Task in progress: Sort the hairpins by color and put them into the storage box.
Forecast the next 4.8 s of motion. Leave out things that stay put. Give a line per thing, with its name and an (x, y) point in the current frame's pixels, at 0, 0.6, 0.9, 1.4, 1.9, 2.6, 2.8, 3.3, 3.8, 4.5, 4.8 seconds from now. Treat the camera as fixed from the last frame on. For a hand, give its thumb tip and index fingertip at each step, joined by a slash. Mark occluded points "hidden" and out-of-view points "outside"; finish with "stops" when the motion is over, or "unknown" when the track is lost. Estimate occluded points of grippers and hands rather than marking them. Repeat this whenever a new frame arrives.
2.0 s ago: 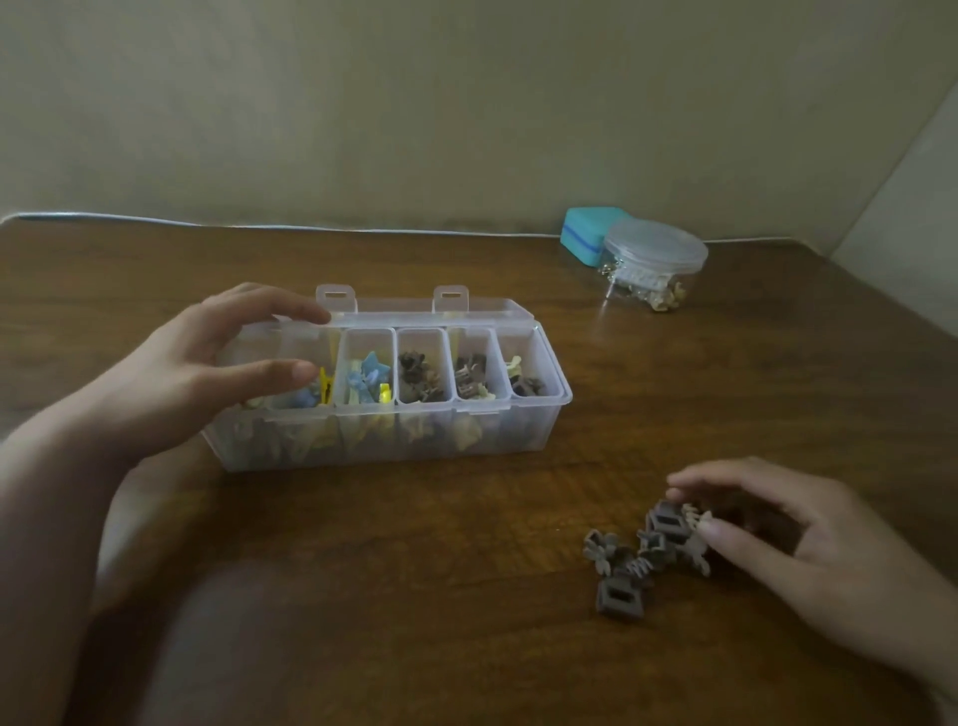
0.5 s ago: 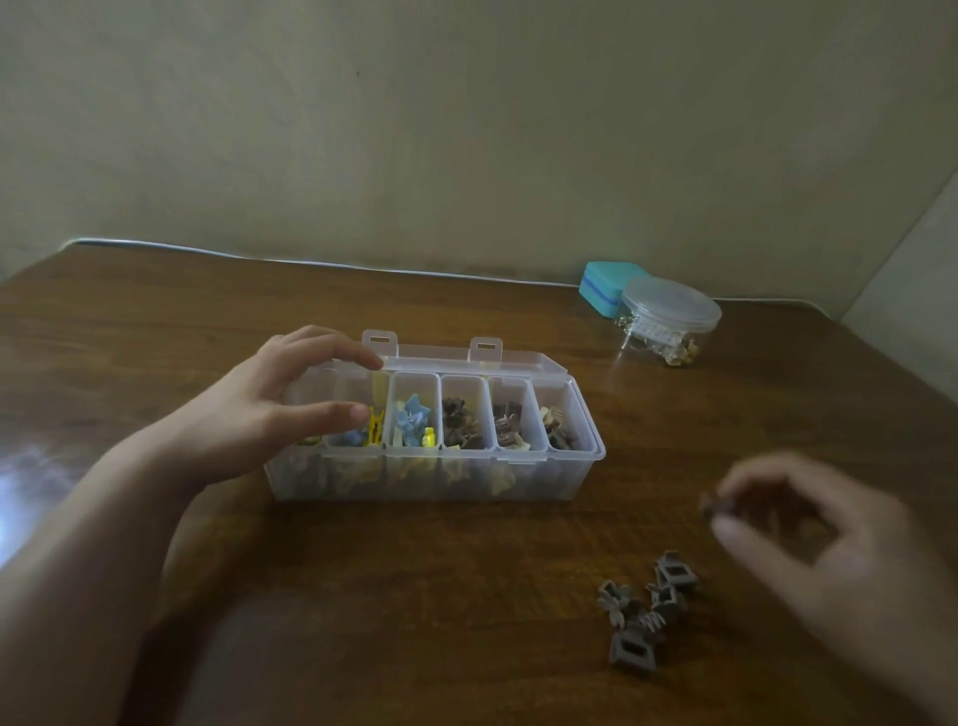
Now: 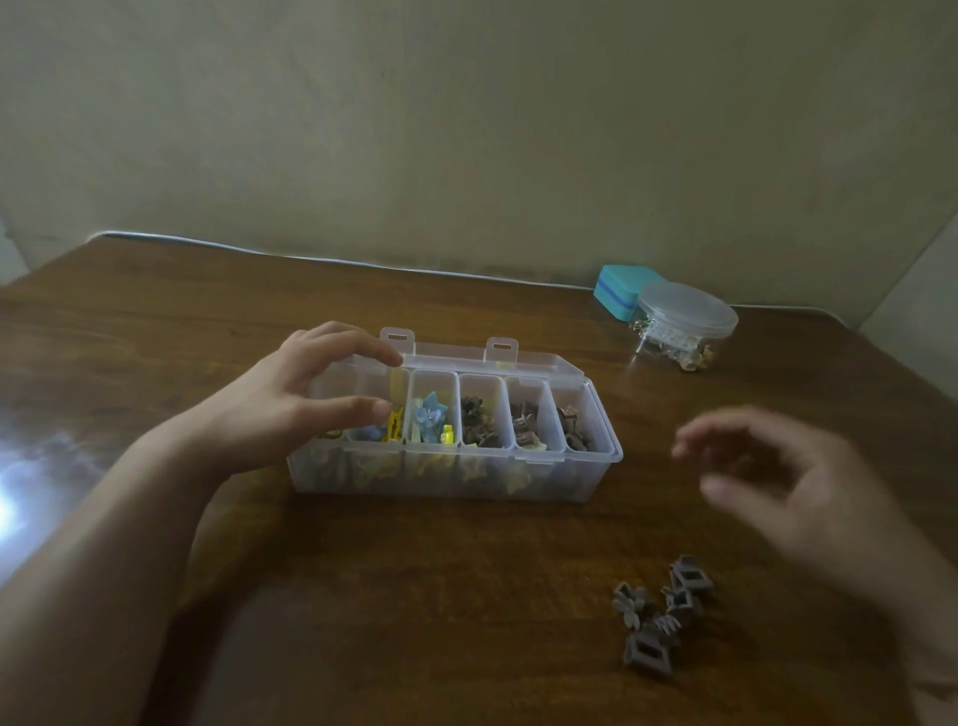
dark square claw clip: (690, 575) (608, 362) hidden hidden hidden hidden hidden hidden hidden hidden hidden
pair of dark brown claw clips: (653, 644) (653, 644) (653, 644) (653, 644) (653, 644) (653, 644) (653, 644) (644, 575) hidden hidden hidden
left hand: (384, 410)/(407, 364) (384, 411)/(407, 364) (384, 409)/(406, 364) (387, 412)/(407, 363) (384, 408)/(407, 363) (383, 410)/(408, 362) (384, 410)/(407, 361) (387, 409)/(407, 363) (385, 409)/(406, 365) (385, 408)/(408, 361) (378, 386)/(399, 339)
right hand: (693, 487)/(678, 445) (603, 378)/(596, 352) (698, 370)/(697, 353) (670, 546)/(654, 531) (587, 359)/(576, 349) (579, 396)/(578, 390) (588, 402)/(584, 388) (574, 552)/(602, 567) (458, 323)/(481, 373) (559, 324)/(568, 359) (653, 296)/(608, 350)

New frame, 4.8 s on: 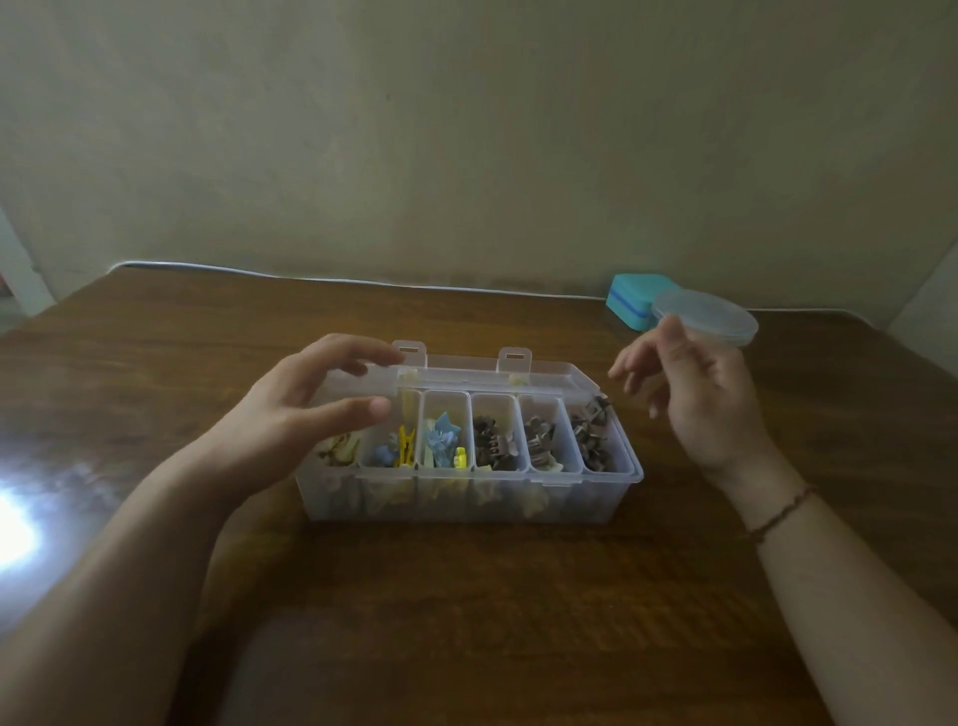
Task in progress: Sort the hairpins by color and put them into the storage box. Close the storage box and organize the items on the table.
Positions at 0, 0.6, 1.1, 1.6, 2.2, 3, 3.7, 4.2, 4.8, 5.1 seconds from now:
clear storage box with yellow handle: (467, 455) (467, 455) (467, 455) (469, 453) (480, 450) (493, 404) (500, 313) (507, 268) (511, 261) (511, 261)
round clear lidded jar: (707, 326) (707, 326) (707, 326) (707, 326) (707, 326) (707, 326) (707, 326) (707, 326) (711, 325) (641, 240)
left hand: (388, 413)/(409, 361) (348, 339)/(335, 322) (333, 335)/(326, 340) (283, 286)/(330, 311) (392, 511)/(421, 368) (422, 437)/(385, 349) (421, 326)/(395, 294) (448, 280)/(407, 241) (731, 333)/(679, 313) (653, 251)/(604, 227)
right hand: (667, 310)/(622, 366) (584, 410)/(577, 397) (594, 392)/(585, 389) (650, 336)/(598, 374) (560, 507)/(574, 433) (584, 426)/(580, 385) (587, 326)/(588, 308) (587, 279)/(601, 240) (691, 352)/(730, 309) (626, 266)/(673, 227)

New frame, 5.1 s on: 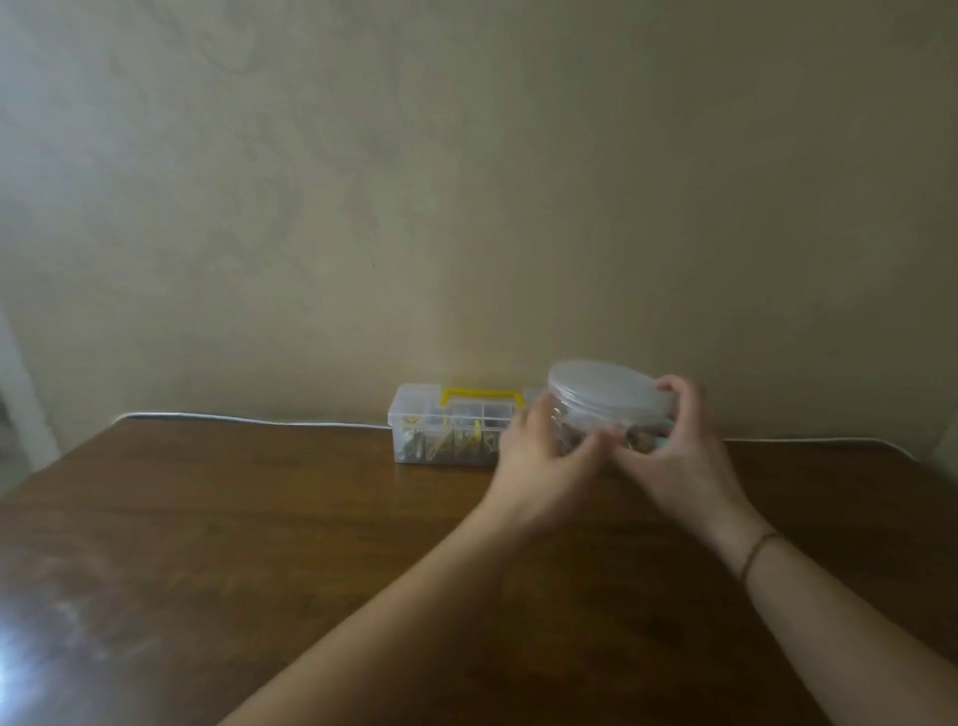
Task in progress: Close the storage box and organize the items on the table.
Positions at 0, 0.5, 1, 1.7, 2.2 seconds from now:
round clear lidded jar: (609, 407) (434, 373) stops
turquoise square case: (641, 438) (641, 438) (642, 438) (547, 376) (521, 380)
left hand: (618, 426)/(575, 387) (419, 369)/(411, 361) (533, 454)/(517, 405) (548, 393)/(534, 362) (539, 436)/(493, 374)
right hand: (593, 440)/(645, 389) (413, 401)/(468, 357) (617, 437)/(650, 424) (557, 401)/(566, 358) (529, 399)/(543, 365)

